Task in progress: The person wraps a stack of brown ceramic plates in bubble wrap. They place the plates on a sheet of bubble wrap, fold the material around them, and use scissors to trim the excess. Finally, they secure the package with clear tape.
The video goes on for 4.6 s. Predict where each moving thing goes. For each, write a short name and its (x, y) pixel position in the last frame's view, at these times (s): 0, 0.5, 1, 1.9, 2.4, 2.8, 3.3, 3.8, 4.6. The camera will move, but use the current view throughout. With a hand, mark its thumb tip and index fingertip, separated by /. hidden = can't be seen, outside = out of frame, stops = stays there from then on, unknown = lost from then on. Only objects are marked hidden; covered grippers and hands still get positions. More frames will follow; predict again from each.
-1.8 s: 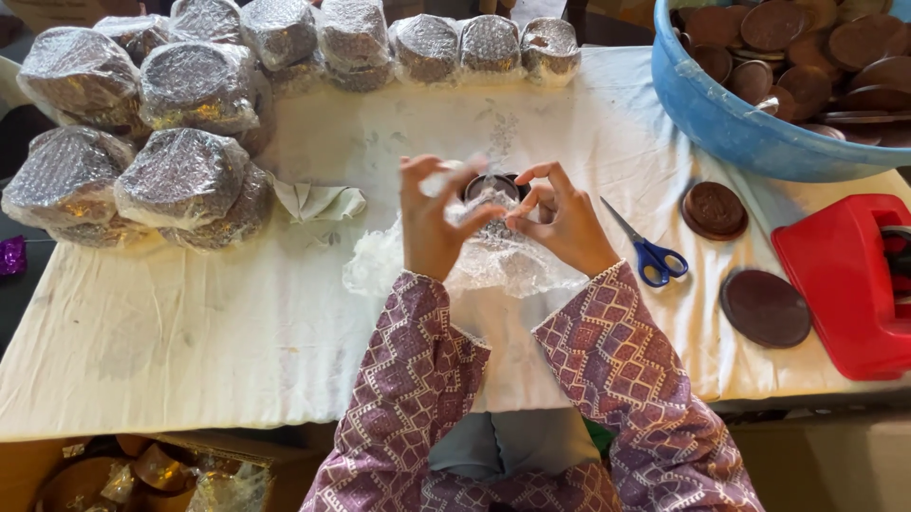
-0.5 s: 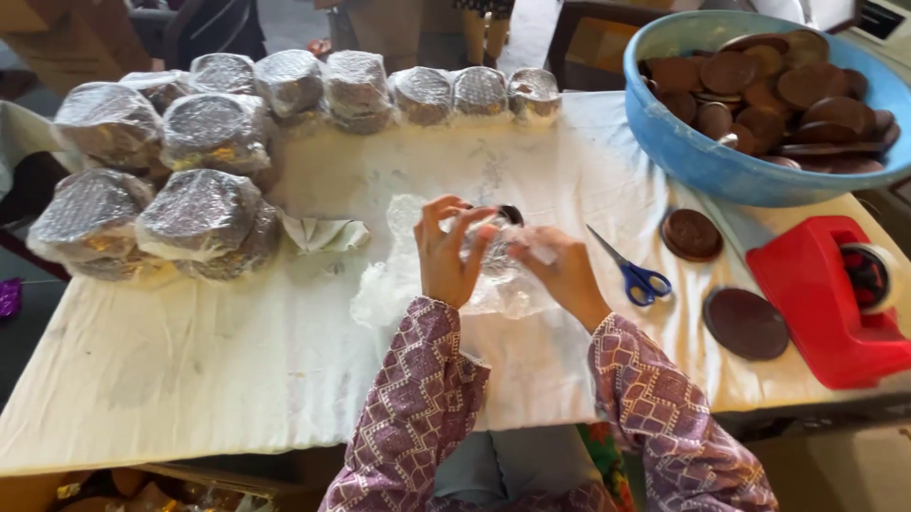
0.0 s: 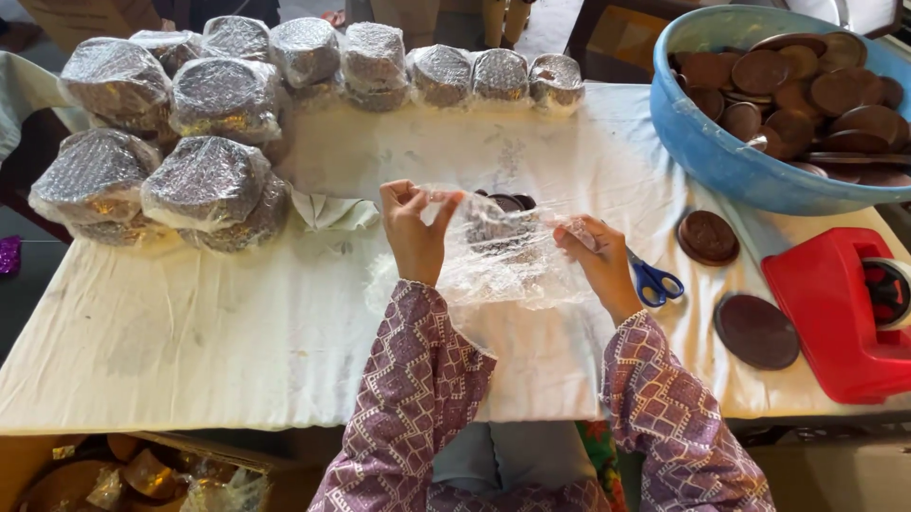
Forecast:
clear bubble wrap sheet: (488, 256) (487, 257) (484, 263) (486, 267) (500, 270) (502, 264) (491, 268) (486, 268) (484, 271)
blue-handled scissors: (645, 273) (645, 273) (645, 273) (645, 273) (645, 273) (644, 269) (662, 278) (622, 263) (584, 257)
left hand: (459, 192)/(432, 193) (434, 179)/(425, 191) (458, 190)/(441, 195) (426, 183)/(419, 194) (546, 226)/(535, 199) (535, 219)/(526, 208) (539, 219)/(524, 207) (543, 225)/(529, 212) (549, 232)/(536, 219)
right hand: (559, 234)/(555, 226) (560, 245)/(549, 235) (510, 233)/(514, 210) (535, 261)/(533, 213) (543, 258)/(551, 222) (642, 295)/(670, 289) (674, 304)/(693, 297) (637, 303)/(647, 274) (607, 283)/(618, 265)

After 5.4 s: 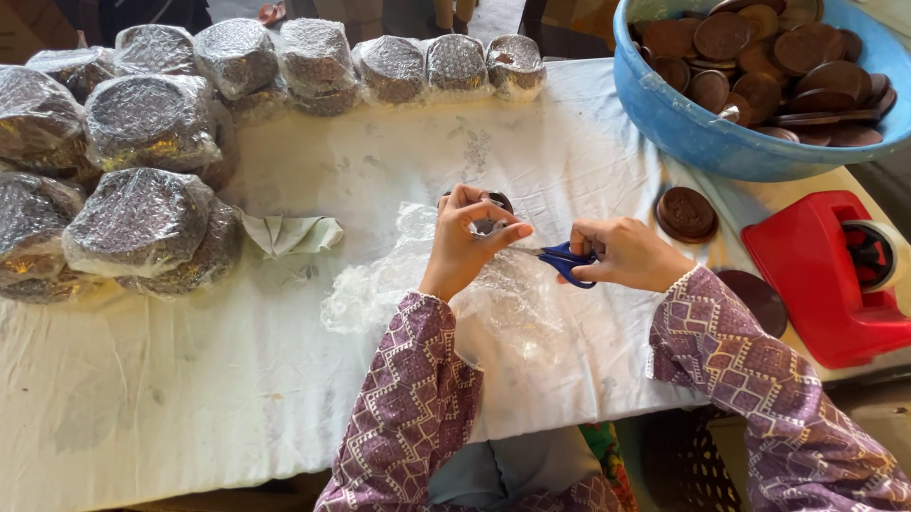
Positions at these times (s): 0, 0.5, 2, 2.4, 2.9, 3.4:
clear bubble wrap sheet: (458, 289) (453, 282) (429, 296) stops
blue-handled scissors: (552, 256) (590, 241) (609, 258) stops
left hand: (528, 234)/(515, 222) (470, 192)/(469, 194) (492, 214)/(497, 202) (498, 217)/(501, 204) (501, 227)/(470, 175) (494, 223)/(492, 210)
right hand: (576, 276)/(584, 254) (603, 277)/(621, 246) (515, 212)/(512, 198) (530, 205)/(515, 197) (526, 210)/(521, 187) (510, 223)/(505, 212)

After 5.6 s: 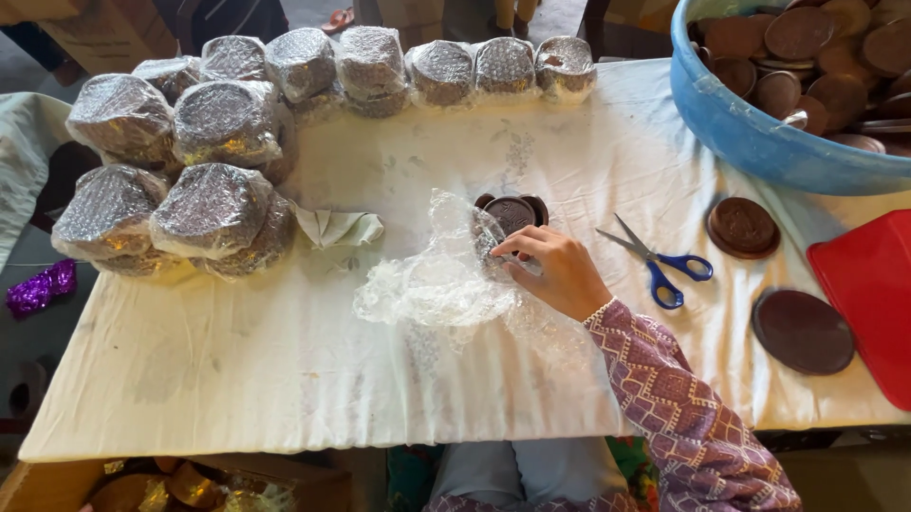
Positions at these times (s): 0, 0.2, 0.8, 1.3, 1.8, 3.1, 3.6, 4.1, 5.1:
clear bubble wrap sheet: (455, 277) (458, 276) (418, 245) (290, 115) (470, 219) (528, 241) (510, 238) (509, 232) (519, 242)
stack of brown ceramic plates: (510, 228) (510, 228) (510, 228) (529, 223) (620, 181) (542, 231) (539, 233) (535, 239) (550, 236)
right hand: (509, 267)/(498, 255) (510, 263)/(498, 253) (534, 240)/(546, 178) (505, 256)/(533, 183) (583, 218)/(614, 152) (532, 272)/(530, 210) (533, 275)/(530, 212) (531, 283)/(525, 217) (548, 255)/(538, 205)

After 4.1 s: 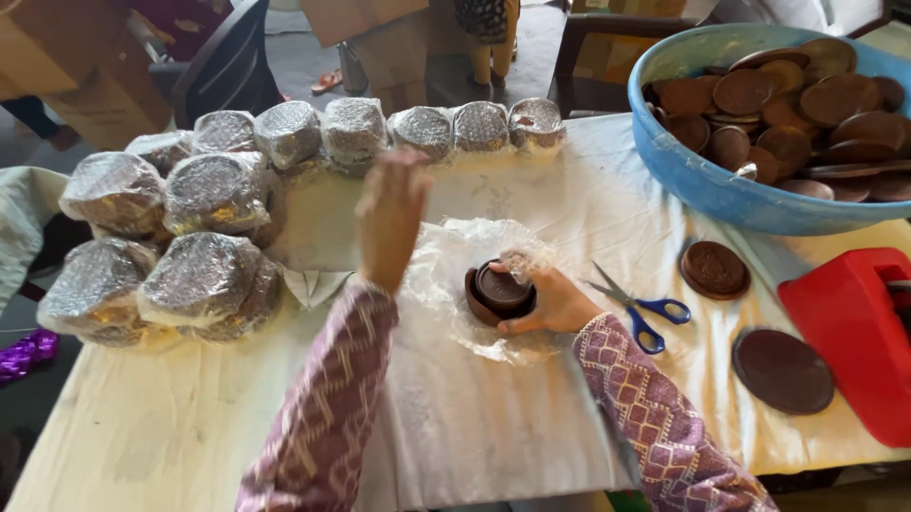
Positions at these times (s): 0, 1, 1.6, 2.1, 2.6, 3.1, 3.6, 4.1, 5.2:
clear bubble wrap sheet: (477, 284) (485, 296) (485, 296) (485, 296) (496, 300) (466, 277) (467, 281) (468, 286) (479, 278)
stack of brown ceramic plates: (501, 292) (514, 295) (495, 277) (487, 281) (433, 288) stops
left hand: (423, 179)/(416, 156) (501, 298)/(514, 269) (500, 265)/(468, 248) (497, 267)/(470, 253) (428, 225)/(418, 226) (417, 241)/(385, 222) (413, 242)/(395, 212) (412, 247)/(399, 213) (422, 233)/(417, 218)
right hand: (502, 333)/(494, 267) (517, 305)/(507, 255) (533, 250)/(525, 247) (527, 258)/(530, 255) (565, 219)/(559, 225) (460, 251)/(472, 224) (454, 228)/(452, 232) (451, 229)/(449, 234) (448, 227)/(441, 216)

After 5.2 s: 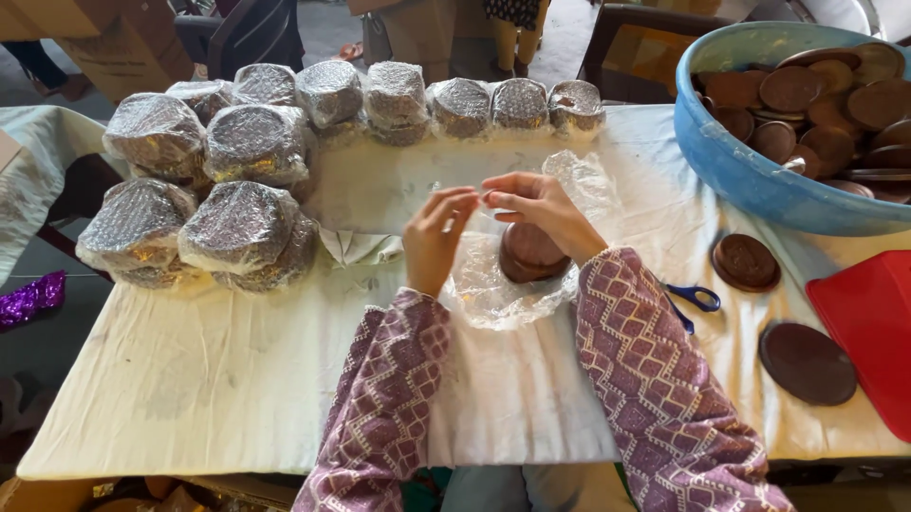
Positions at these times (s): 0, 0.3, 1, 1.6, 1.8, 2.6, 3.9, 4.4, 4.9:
clear bubble wrap sheet: (520, 256) (501, 244) (501, 244) (524, 228) (518, 229) (513, 232) (512, 246) (503, 241) (518, 263)
left hand: (474, 205)/(471, 190) (49, 407)/(58, 396) unknown
right hand: (496, 202)/(488, 192) (526, 194)/(518, 185) (526, 205)/(521, 196) (468, 297)/(452, 245) (466, 300)/(450, 256) (466, 276)/(448, 237) (463, 287)/(456, 238) (552, 204)/(553, 186) (587, 230)/(597, 205)

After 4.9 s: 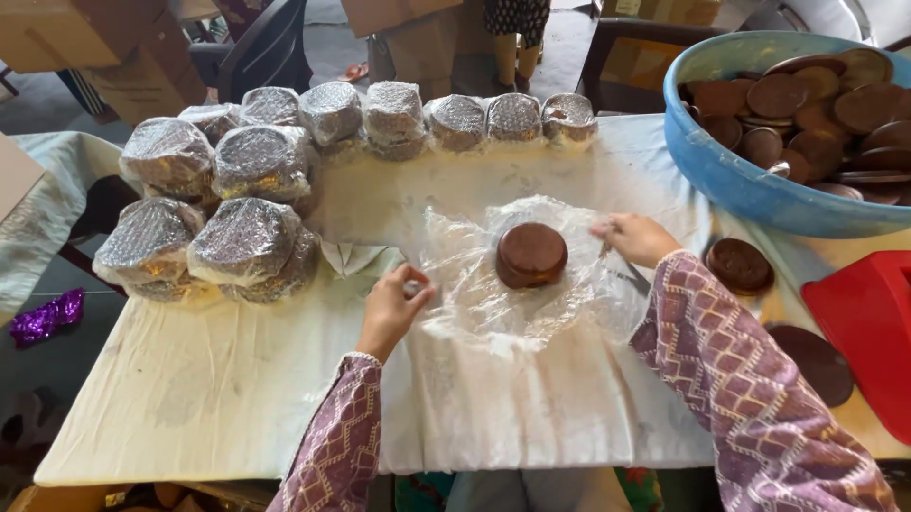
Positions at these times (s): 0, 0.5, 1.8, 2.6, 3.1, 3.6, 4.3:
clear bubble wrap sheet: (520, 277) (520, 288) (524, 259) (534, 266) (523, 277) stops
left hand: (433, 291)/(424, 282) (499, 391)/(489, 385) (496, 251)/(492, 249) (469, 272)/(485, 260) unknown
right hand: (587, 245)/(598, 220) (548, 195)/(552, 181) (384, 346)/(385, 329) (487, 266)/(477, 253) (701, 322)/(703, 307) (760, 366)/(764, 337) (668, 327)/(693, 304)

